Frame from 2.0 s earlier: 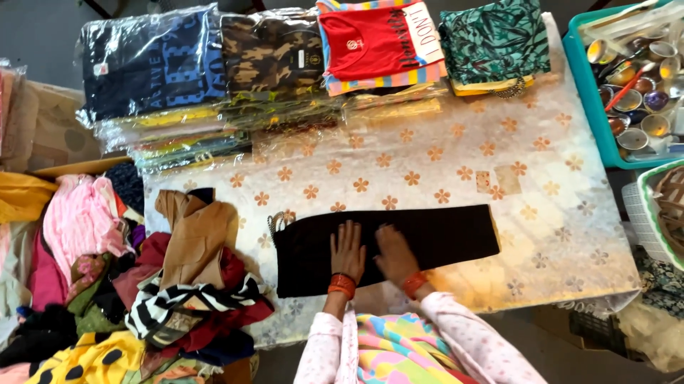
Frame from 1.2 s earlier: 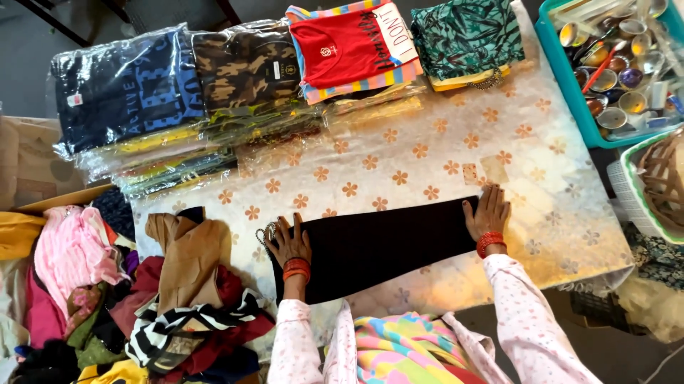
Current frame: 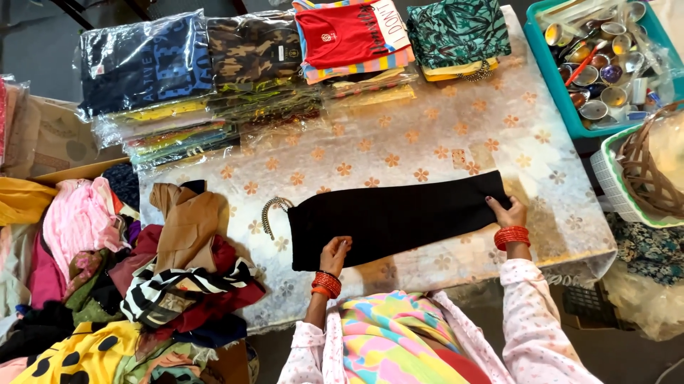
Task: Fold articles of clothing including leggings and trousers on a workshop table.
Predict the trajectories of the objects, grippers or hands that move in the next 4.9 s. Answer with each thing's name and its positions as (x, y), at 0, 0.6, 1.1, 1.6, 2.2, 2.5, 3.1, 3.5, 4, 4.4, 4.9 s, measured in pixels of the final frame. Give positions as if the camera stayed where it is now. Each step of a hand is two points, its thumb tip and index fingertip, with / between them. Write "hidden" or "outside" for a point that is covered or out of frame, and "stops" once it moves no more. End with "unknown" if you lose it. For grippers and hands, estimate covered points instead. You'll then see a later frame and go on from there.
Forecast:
black drawstring leggings: (393, 219) (361, 222) (360, 221) (362, 228) (362, 228) (362, 228) (356, 226) (362, 221) (355, 223) (346, 225) (360, 228)
left hand: (345, 240)/(350, 238) (347, 244)/(352, 242) (345, 245)/(349, 242) (396, 231)/(386, 208) (379, 225)/(365, 203) (377, 226)/(364, 204) (385, 238)/(372, 220) (381, 224)/(374, 213) (372, 222)/(382, 222) (355, 261)/(365, 267) (352, 226)/(343, 207)
right hand: (486, 195)/(495, 197) (401, 206)/(410, 198) (371, 228)/(371, 220) (393, 222)/(394, 196) (407, 185)/(425, 162) (415, 209)/(432, 189) (416, 217)/(431, 209) (418, 208)/(423, 210) (349, 219)/(358, 210) (330, 229)/(334, 226) (355, 224)/(359, 200)

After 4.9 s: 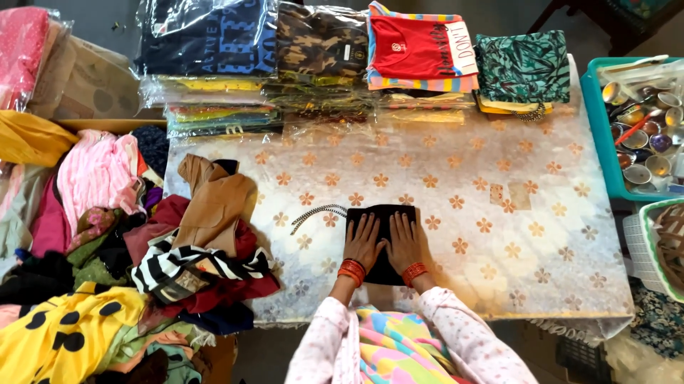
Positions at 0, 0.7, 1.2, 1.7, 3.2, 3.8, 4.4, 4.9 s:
black drawstring leggings: (382, 243) (382, 243) (382, 243) (382, 243) (382, 243) (390, 242) (475, 169) (512, 72)
left hand: (382, 240)/(376, 219) (368, 236)/(362, 215) (322, 215)/(313, 203) (320, 228)/(320, 224) (376, 239)/(370, 219) (362, 229)/(352, 231) (480, 155)/(470, 143) (486, 60)/(473, 59)
right hand: (384, 239)/(393, 215) (393, 217)/(410, 197) (422, 294)/(439, 274) (422, 294)/(441, 274) (405, 233)/(423, 213) (419, 242)/(431, 224) (544, 201)/(562, 192) (523, 203)/(541, 196)

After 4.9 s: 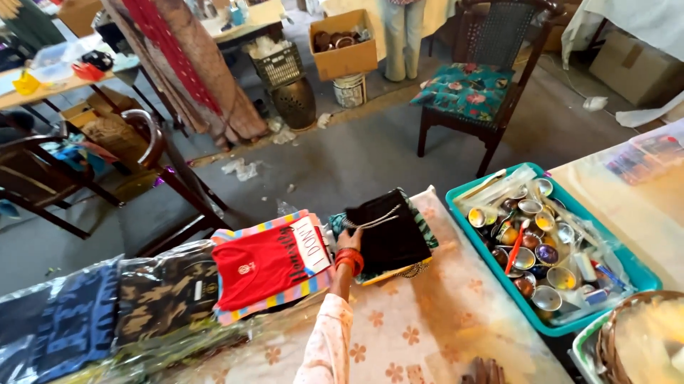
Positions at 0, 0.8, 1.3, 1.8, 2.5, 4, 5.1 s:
left hand: (364, 225)/(356, 224) (374, 377)/(366, 349) outside outside outside outside outside
right hand: (471, 359)/(485, 344) (476, 366)/(489, 353) outside/(477, 377) outside outside outside outside

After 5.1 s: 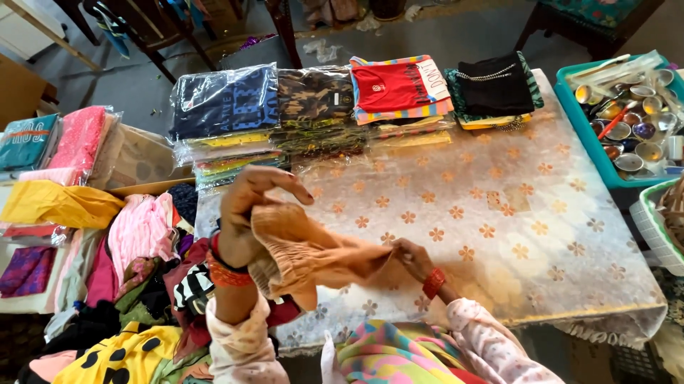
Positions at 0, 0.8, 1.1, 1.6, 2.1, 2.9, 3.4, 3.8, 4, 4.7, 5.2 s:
tan cargo trousers: (315, 256) (381, 198) (384, 253) (385, 255) (386, 252) (374, 252) (357, 258) (356, 259) (355, 260) (368, 261) (368, 261)
left hand: (291, 220)/(292, 187) (273, 193)/(281, 180) (271, 275)/(276, 264) (340, 294)/(337, 281) (334, 264)/(330, 264) (395, 311)/(398, 295) (321, 317)/(320, 313) (300, 287)/(291, 284) (298, 286)/(289, 285) (345, 285)/(339, 280) (376, 266)/(355, 244)
right hand: (394, 253)/(391, 247) (501, 198)/(499, 199) (481, 265)/(476, 265) (443, 278)/(444, 270) (411, 272)/(407, 257) (381, 216)/(386, 215) (448, 230)/(455, 218) (471, 249)/(489, 247) (485, 243)/(493, 242) (428, 265)/(440, 249) (469, 243)/(483, 223)

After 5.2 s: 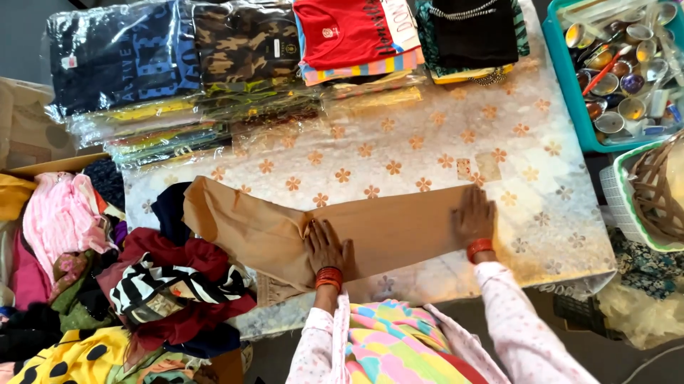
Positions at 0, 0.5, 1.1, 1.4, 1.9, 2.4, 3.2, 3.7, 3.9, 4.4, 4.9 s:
left hand: (350, 241)/(326, 219) (347, 222)/(339, 211) (292, 231)/(290, 236) (299, 233)/(291, 233) (300, 223)/(276, 214) (328, 232)/(275, 213) (346, 241)/(344, 219) (372, 287)/(372, 262) (372, 286)/(370, 259) (355, 256)/(336, 231) (333, 251)/(319, 234)
right hand: (450, 210)/(466, 188) (407, 224)/(422, 200) (399, 228)/(414, 202) (399, 227)/(413, 201) (398, 227)/(412, 202) (387, 239)/(390, 212) (387, 247)/(391, 225) (453, 187)/(466, 166) (456, 180)/(477, 161) (446, 230)/(465, 210) (475, 219)/(498, 204)

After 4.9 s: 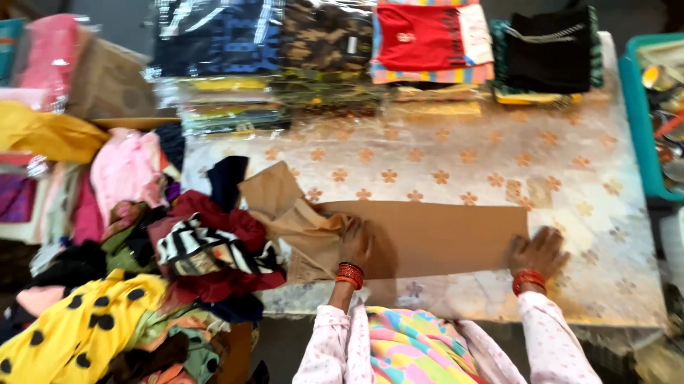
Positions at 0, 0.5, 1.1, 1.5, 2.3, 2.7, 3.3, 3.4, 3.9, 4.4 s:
tan cargo trousers: (379, 235) (386, 233) (408, 251) (408, 239) (405, 233) (402, 236) (411, 236) stops
left hand: (370, 238)/(360, 219) (271, 196)/(266, 204) (440, 280)/(449, 272) (316, 256)/(308, 248) (306, 261)/(287, 255) (300, 261)/(288, 262) (309, 239)/(301, 229) (318, 225)/(315, 215) (319, 212)/(316, 205) (314, 204)/(309, 201)
right hand: (521, 237)/(549, 227) (486, 276)/(511, 264) (461, 256)/(462, 240) (509, 250)/(493, 240) (521, 234)/(542, 224) (517, 245)/(541, 231) (518, 239)/(532, 224) (512, 227)/(518, 211) (518, 203)/(519, 195) (524, 204)/(526, 199)

